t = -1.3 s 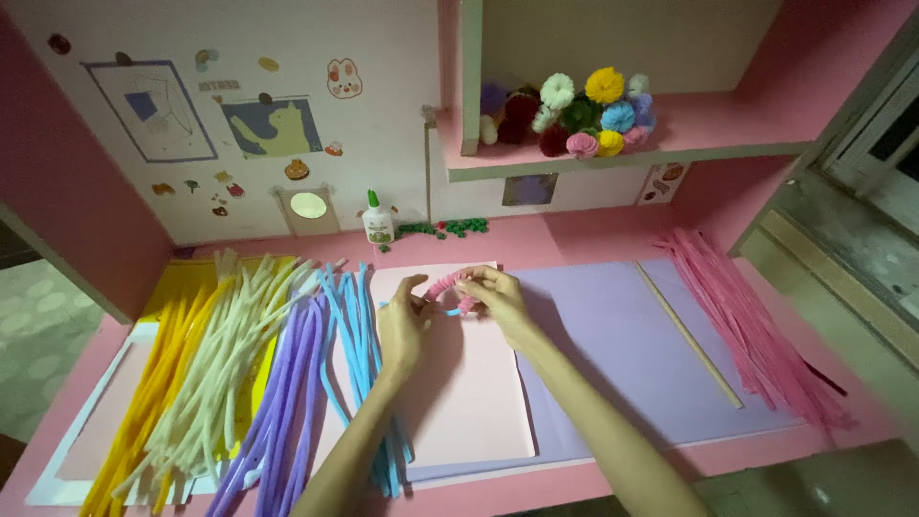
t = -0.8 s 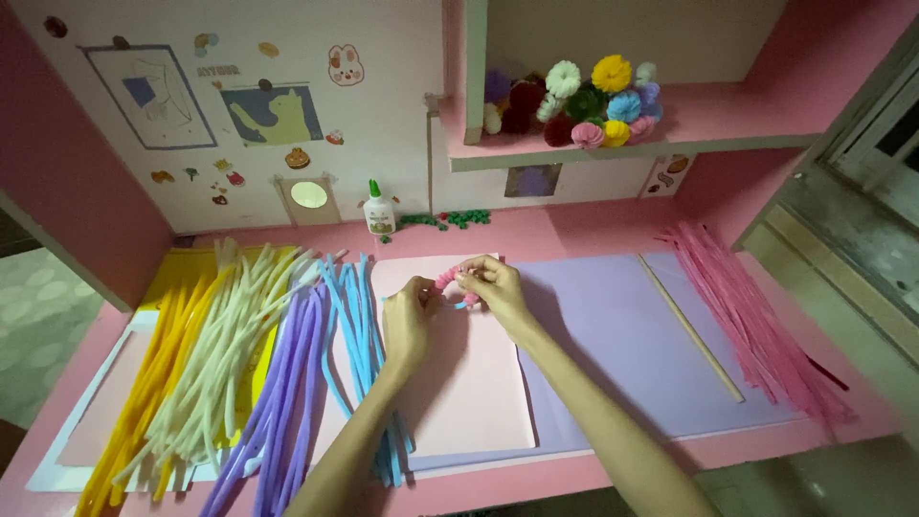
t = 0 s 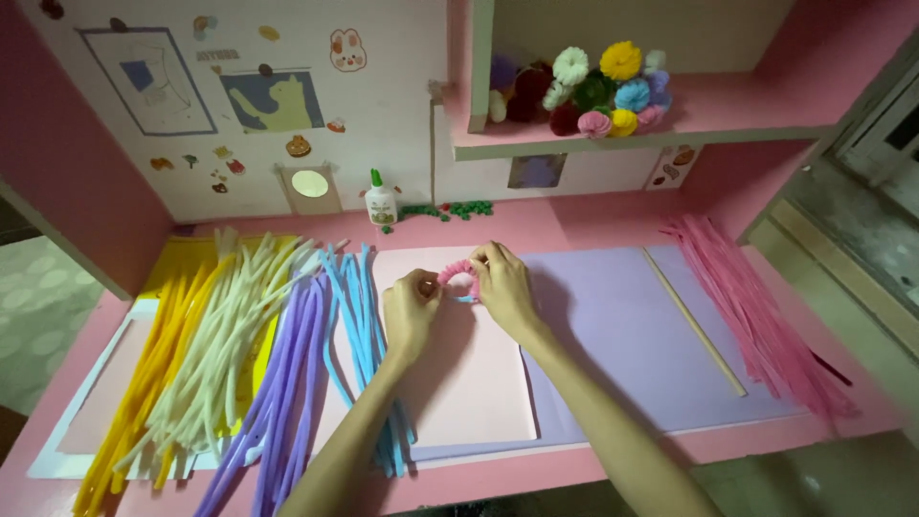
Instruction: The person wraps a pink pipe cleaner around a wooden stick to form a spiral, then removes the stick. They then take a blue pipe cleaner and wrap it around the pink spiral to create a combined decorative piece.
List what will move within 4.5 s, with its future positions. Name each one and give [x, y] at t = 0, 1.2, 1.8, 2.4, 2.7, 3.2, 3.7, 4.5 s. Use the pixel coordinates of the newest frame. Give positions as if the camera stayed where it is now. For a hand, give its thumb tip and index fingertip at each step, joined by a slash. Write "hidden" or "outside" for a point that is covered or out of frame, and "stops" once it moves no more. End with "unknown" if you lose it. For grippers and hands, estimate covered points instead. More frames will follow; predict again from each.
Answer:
pink pipe cleaner spiral: [457, 270] [450, 287] [443, 282] [452, 293] [446, 282] [451, 281] [454, 286] [478, 287]
short blue pipe cleaner: [464, 299] [467, 266] [473, 260] [479, 298] [484, 294] [470, 287] [472, 278] [492, 305]
left hand: [438, 288]/[439, 282] [454, 270]/[460, 264] [450, 269]/[454, 268] [453, 268]/[459, 270] [460, 282]/[462, 273] [452, 268]/[455, 265] [443, 268]/[445, 260] [436, 287]/[449, 275]
right hand: [476, 260]/[475, 263] [476, 258]/[468, 261] [496, 252]/[486, 252] [463, 276]/[466, 263] [464, 280]/[465, 258] [463, 269]/[457, 275] [468, 266]/[461, 271] [464, 273]/[453, 273]

